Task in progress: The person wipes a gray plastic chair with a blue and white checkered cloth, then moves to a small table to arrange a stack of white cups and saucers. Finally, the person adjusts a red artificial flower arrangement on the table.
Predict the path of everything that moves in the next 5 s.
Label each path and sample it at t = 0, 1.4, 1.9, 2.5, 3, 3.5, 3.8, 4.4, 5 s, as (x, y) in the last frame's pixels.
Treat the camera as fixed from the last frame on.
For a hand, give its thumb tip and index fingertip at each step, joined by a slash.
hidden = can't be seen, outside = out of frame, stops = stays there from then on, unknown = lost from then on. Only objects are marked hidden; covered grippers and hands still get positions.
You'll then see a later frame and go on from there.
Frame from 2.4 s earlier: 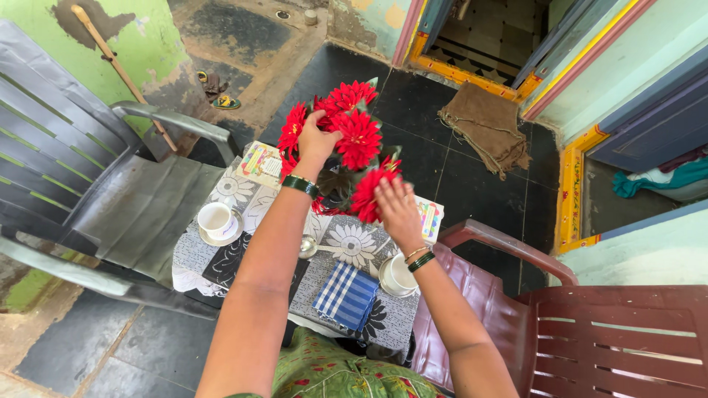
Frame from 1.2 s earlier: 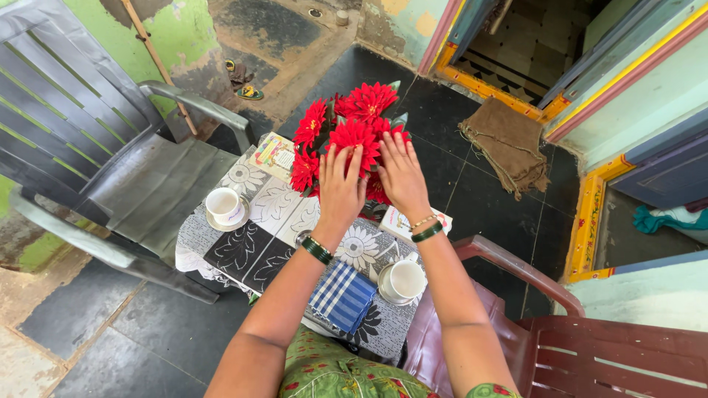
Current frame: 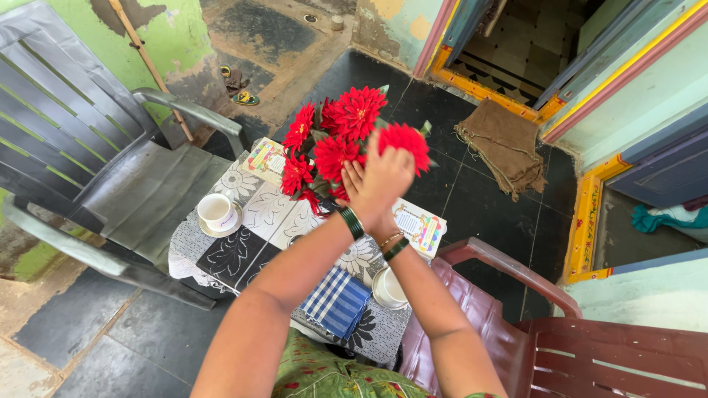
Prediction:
red artificial flower arrangement: (350, 148) (357, 152) (356, 158) (357, 155) (342, 146) (355, 152) (357, 151) (359, 158) (359, 151)
left hand: (400, 164)/(404, 157) (364, 162)/(351, 130) (366, 155)/(350, 120) (368, 182)/(361, 147) (330, 165)/(318, 130) (321, 163)/(306, 118) (333, 163)/(323, 119) (331, 151)/(317, 110) (322, 178)/(305, 137)
right hand: (336, 200)/(344, 168) (389, 202)/(405, 170) (377, 238)/(392, 205) (402, 182)/(417, 158) (358, 177)/(382, 149) (326, 152)/(349, 112) (332, 148)/(356, 114) (358, 171)/(387, 135) (331, 162)/(333, 120)

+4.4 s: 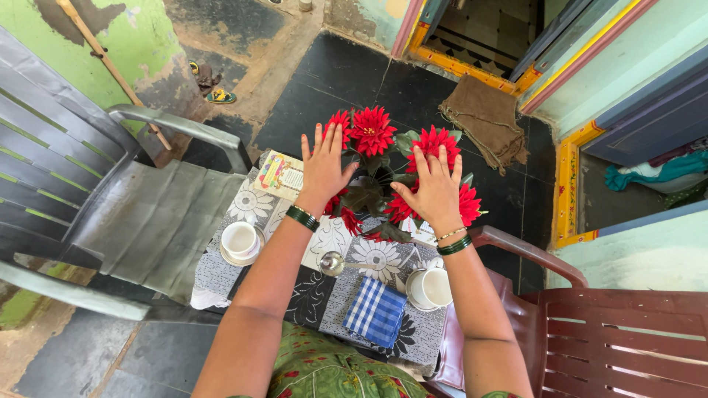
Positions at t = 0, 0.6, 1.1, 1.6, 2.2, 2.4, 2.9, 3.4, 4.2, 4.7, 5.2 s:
red artificial flower arrangement: (389, 171) (387, 163) (386, 164) (376, 166) (378, 167) (383, 166) (382, 166) (380, 161) (376, 169) (375, 175) (376, 184)
left hand: (355, 165)/(336, 124) (350, 194)/(329, 156) (353, 195)/(336, 156) (313, 191)/(301, 163) (334, 196)/(335, 161) (338, 185)/(339, 151) (319, 196)/(315, 170) (318, 215)/(313, 188) (337, 235)/(342, 215) (343, 217)/(333, 222) (346, 237)/(340, 237)
right hand: (392, 185)/(418, 146) (359, 178)/(356, 134) (366, 147)/(371, 128) (318, 223)/(320, 193) (331, 235)/(337, 207) (339, 232)/(352, 207) (342, 222)/(368, 201) (325, 204)/(360, 181) (368, 247)/(382, 226) (391, 243)/(393, 242) (398, 251)/(403, 248)

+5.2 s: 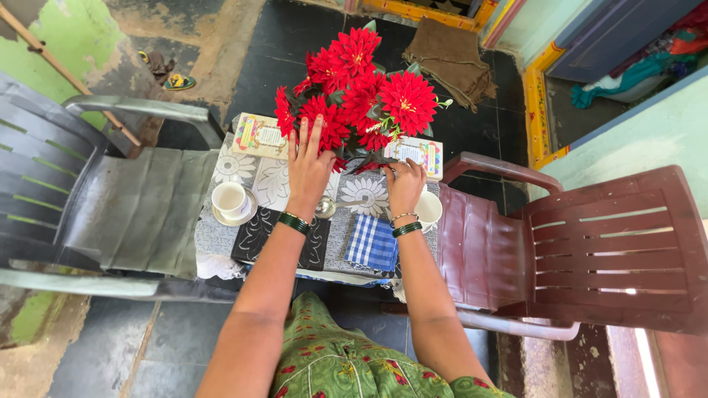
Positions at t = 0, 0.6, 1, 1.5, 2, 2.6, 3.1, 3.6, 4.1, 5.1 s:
red artificial flower arrangement: (354, 104) (346, 100) (344, 86) (350, 86) (359, 86) (359, 88) (346, 84) (353, 83) (356, 88) (332, 83)
left hand: (334, 159)/(329, 159) (316, 153)/(311, 139) (295, 114)/(268, 88) (306, 107)/(287, 87) (293, 119)/(290, 94) (307, 154)/(312, 137) (324, 164)/(318, 137) (303, 131)/(306, 116) (329, 108)/(324, 101) (294, 127)/(290, 126)
right hand: (387, 169)/(391, 165) (352, 157)/(365, 137) (322, 117)/(335, 95) (316, 119)/(320, 107) (331, 121)/(347, 100) (327, 100)/(341, 79) (324, 127)/(333, 106) (325, 141)/(333, 140) (335, 139)/(343, 143) (337, 99)/(346, 104)

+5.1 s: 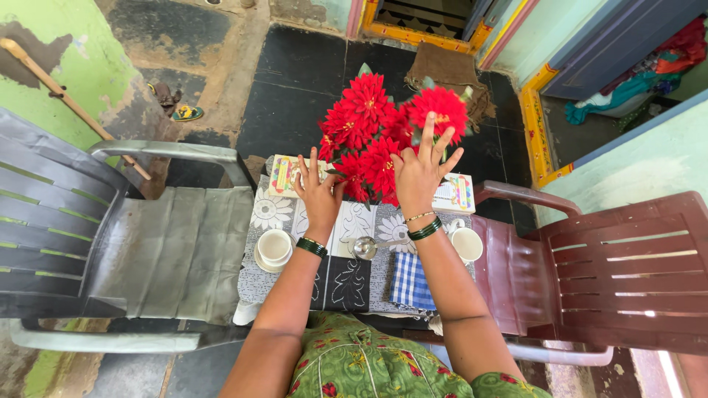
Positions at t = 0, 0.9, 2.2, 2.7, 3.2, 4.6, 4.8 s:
red artificial flower arrangement: (385, 142) (397, 131) (419, 136) (412, 134) (412, 136) (425, 130) (424, 133)
left hand: (344, 183)/(340, 182) (396, 160)/(389, 138) (416, 136)/(411, 105) (416, 122)/(406, 110) (409, 129)/(404, 131) (408, 160)/(402, 135) (385, 164)/(376, 139)
right hand: (393, 158)/(403, 163) (414, 157)/(440, 136) (460, 159)/(467, 143) (446, 185)/(453, 168) (465, 143)/(467, 127) (446, 135)/(452, 115) (433, 139)/(439, 117)

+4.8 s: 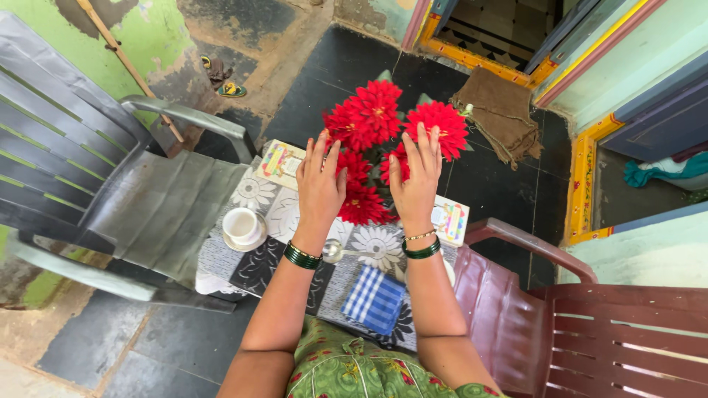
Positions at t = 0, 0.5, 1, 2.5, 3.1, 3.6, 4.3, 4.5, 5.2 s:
red artificial flower arrangement: (387, 148) (382, 151) (381, 158) (379, 160) (363, 144) (368, 152) (356, 154) (357, 155) (374, 157)
left hand: (343, 171)/(337, 143) (353, 145)/(345, 112) (354, 143)/(349, 116) (398, 102)/(402, 113) (386, 143)/(388, 109) (371, 145)/(349, 105) (347, 149)/(316, 118) (347, 149)/(315, 120) (360, 142)/(334, 105)
right hand: (394, 156)/(404, 135) (367, 132)/(378, 95) (374, 131)/(386, 103) (331, 176)/(334, 149) (392, 135)/(398, 98) (404, 141)/(408, 109) (349, 148)/(328, 98) (353, 154)/(329, 112) (389, 170)/(384, 120)

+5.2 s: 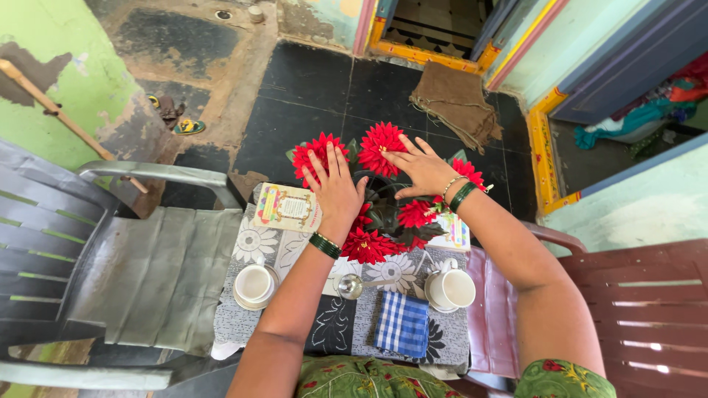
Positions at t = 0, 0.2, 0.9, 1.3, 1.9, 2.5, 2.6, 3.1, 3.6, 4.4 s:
red artificial flower arrangement: (383, 190) (384, 190) (383, 195) (388, 201) (384, 199) (373, 193) (374, 193) (380, 197) (395, 191) (397, 184)
left hand: (366, 178)/(334, 147) (372, 178)/(343, 144) (370, 178)/(355, 143) (368, 163)/(364, 134) (361, 189)/(355, 157) (353, 227)/(341, 190) (355, 235)/(343, 194) (373, 245)/(365, 205) (411, 237)/(406, 203) (415, 211)/(398, 181)
right hand: (398, 199)/(384, 152) (382, 188)/(382, 132) (371, 202)/(376, 164) (381, 218)/(380, 180) (374, 191)/(376, 161) (368, 221)/(384, 191) (368, 225)/(385, 198) (389, 234)/(408, 207) (435, 214)/(459, 183) (454, 199)/(452, 180)

